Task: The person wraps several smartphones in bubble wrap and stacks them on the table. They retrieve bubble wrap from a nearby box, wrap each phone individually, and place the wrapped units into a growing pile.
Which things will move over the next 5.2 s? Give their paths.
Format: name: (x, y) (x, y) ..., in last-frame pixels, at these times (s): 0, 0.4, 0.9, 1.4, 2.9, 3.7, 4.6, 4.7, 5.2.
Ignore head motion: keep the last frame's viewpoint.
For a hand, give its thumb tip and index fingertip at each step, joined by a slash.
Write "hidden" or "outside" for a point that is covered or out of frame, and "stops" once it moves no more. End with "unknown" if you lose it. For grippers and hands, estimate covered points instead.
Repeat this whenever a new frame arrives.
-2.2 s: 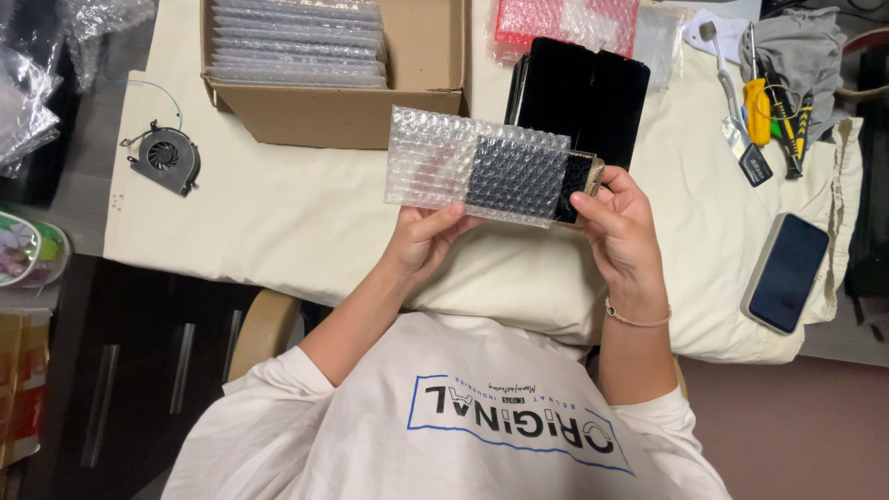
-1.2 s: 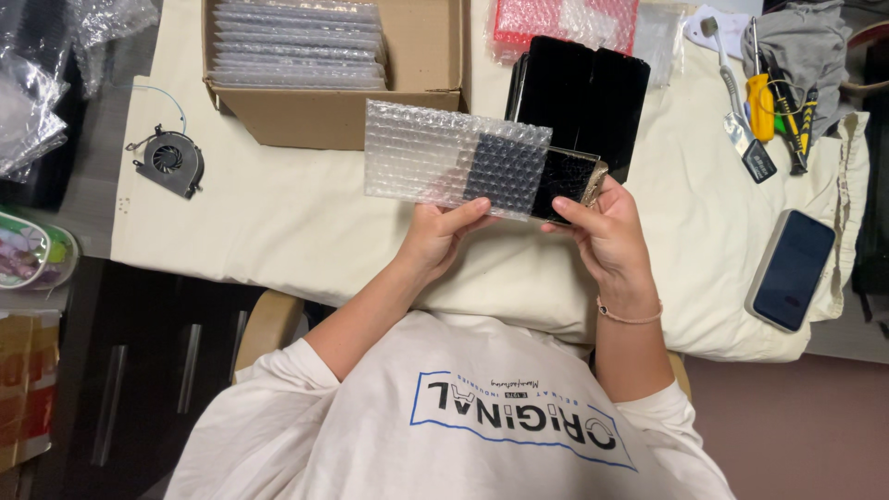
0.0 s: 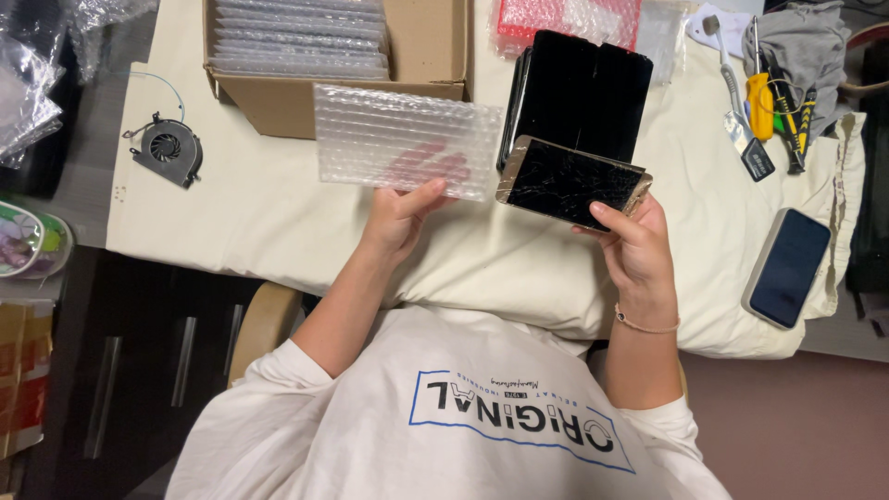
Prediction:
gold cracked phone screen: (572, 186) (542, 232) (531, 244) (527, 234) (526, 218) (526, 218) (528, 224) stops
clear bubble wrap sleeve: (407, 142) (377, 143) (388, 145) (408, 146) outside outside (562, 13) stops
left hand: (444, 184)/(437, 155) (424, 177)/(416, 148) (434, 185)/(434, 163) (450, 191)/(440, 157) outside outside (488, 248)/(506, 199) (476, 245)/(493, 201) (489, 222)/(486, 209)
right hand: (591, 205)/(603, 185) (571, 241)/(575, 226) (566, 250)/(568, 240) (563, 227)/(570, 224) outside (623, 8)/outside (558, 261)/(576, 215) (557, 270)/(575, 222) (570, 250)/(577, 223)

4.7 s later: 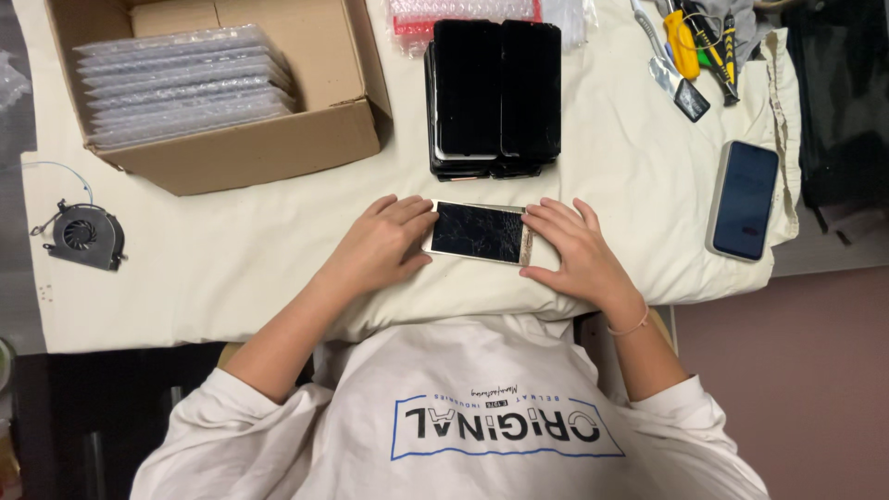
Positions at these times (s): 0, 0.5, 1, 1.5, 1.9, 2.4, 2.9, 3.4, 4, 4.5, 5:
gold cracked phone screen: (478, 232) (479, 226) (488, 199) (503, 203) (493, 185) (491, 156) (468, 115) (459, 82) (463, 82) (458, 90) (458, 90)
left hand: (430, 262)/(436, 214) (434, 238)/(429, 224) (432, 209)/(433, 194) (441, 228)/(448, 223) (464, 256)/(474, 247) (437, 180)/(433, 151) (434, 121)/(430, 107) (429, 74)/(428, 67) (432, 78)/(425, 66) (129, 42)/(133, 11) (105, 37)/(99, 28)
right hand: (515, 270)/(522, 217) (524, 245)/(525, 216) (528, 212)/(532, 200) (542, 209)/(571, 175) (535, 201)/(534, 170) (522, 171)/(536, 150) (518, 129)/(529, 106) (577, 117)/(581, 107) (574, 127)/(580, 117) (333, 37)/(317, 22) (249, 6)/(248, 14)

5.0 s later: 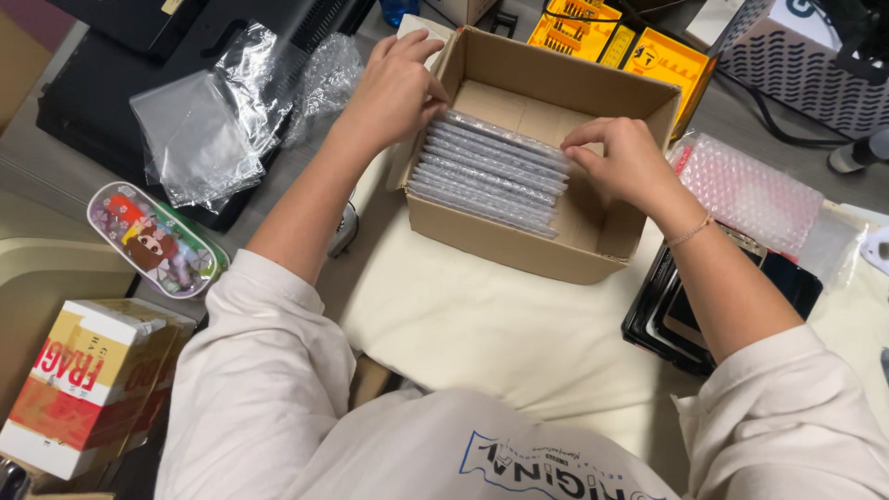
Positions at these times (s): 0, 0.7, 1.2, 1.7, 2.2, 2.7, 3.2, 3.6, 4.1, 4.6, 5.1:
white cracked phone screen: hidden (538, 94) (661, 329) (622, 431) (617, 381) (634, 390) (633, 393) (651, 396) (630, 381) (630, 373) (643, 384)
clear bubble wrap sleeve: (503, 135) (538, 93) (658, 326) (622, 431) (623, 380) (641, 388) (639, 386) (648, 381) (624, 367) (601, 338) (595, 339)
left hand: (444, 112)/(445, 104) (455, 68)/(459, 66) (554, 287)/(565, 293) (558, 407)/(567, 410) (559, 361)/(563, 347) (563, 363)/(568, 350) (584, 371)/(589, 342) (546, 386)/(588, 338) (625, 417)/(630, 390) (599, 390)/(601, 368) (597, 390)/(598, 366)
right hand: (573, 150)/(564, 152) (605, 121)/(605, 118) (745, 360)/(747, 359) (679, 461)/(687, 459) (692, 423)/(698, 413) (708, 427)/(716, 417) (709, 427)/(715, 419) (719, 437)/(721, 421) (703, 434)/(710, 418) (699, 435)/(706, 421) (699, 441)/(713, 427)

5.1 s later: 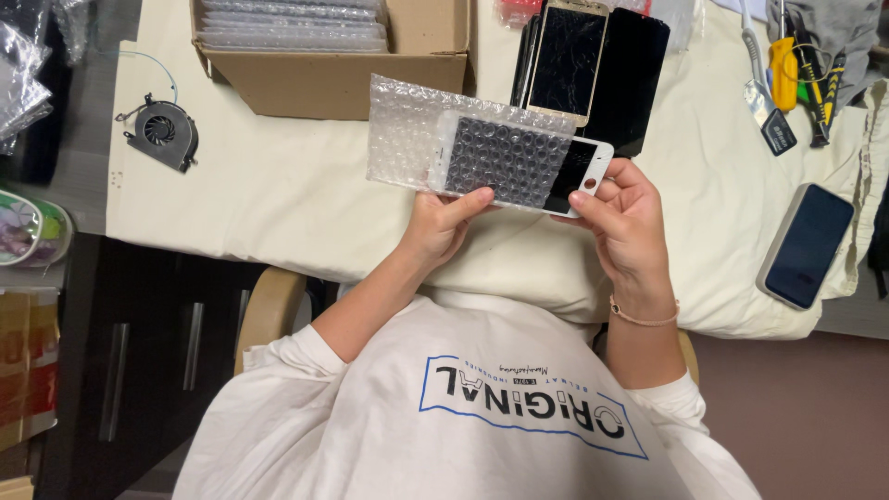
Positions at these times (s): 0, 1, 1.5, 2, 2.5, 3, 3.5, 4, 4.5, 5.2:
white cracked phone screen: (521, 165) (543, 162) (555, 157) (567, 161) (588, 160) (586, 201) (540, 210) stops
clear bubble wrap sleeve: (469, 143) (462, 132) (462, 127) (450, 133) (428, 127) (383, 119) (372, 122) (410, 134) outside outside
left hand: (487, 195)/(481, 171) (502, 195)/(494, 175) (504, 194)/(496, 173) (495, 184)/(486, 167) (477, 177)/(466, 152) (449, 160)/(437, 136) (441, 165)/(426, 141) (474, 179)/(463, 154) outside outside
right hand: (577, 192)/(589, 177) (569, 194)/(579, 177) (586, 191)/(596, 176) (562, 203)/(564, 179) (587, 193)/(595, 175) (600, 206)/(613, 190) (557, 207)/(548, 187) (531, 201)/(538, 161) (665, 45)/(679, 34) outside

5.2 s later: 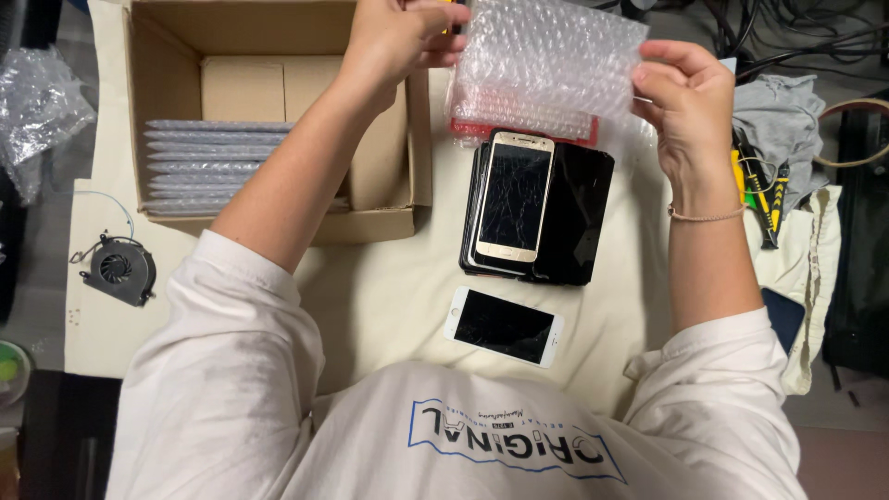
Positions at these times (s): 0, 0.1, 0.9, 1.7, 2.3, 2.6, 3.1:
white cracked phone screen: (503, 326) (503, 326) (503, 326) (502, 321) (499, 338) (535, 366) (527, 230)
clear bubble wrap sleeve: (549, 62) (542, 63) (534, 93) hidden hidden hidden hidden
left hand: (451, 28)/(460, 20) (460, 40)/(460, 39) (472, 139)/(478, 108) (445, 304)/(447, 290) (438, 340)/(441, 334) (459, 359)/(459, 356) (485, 304)/(480, 297)
right hand: (633, 71)/(644, 51) (615, 76)/(630, 59) (644, 153)/(648, 147) (558, 325)/(564, 317) (552, 348)/(560, 342) (603, 378)/(609, 380) (565, 166)/(569, 156)

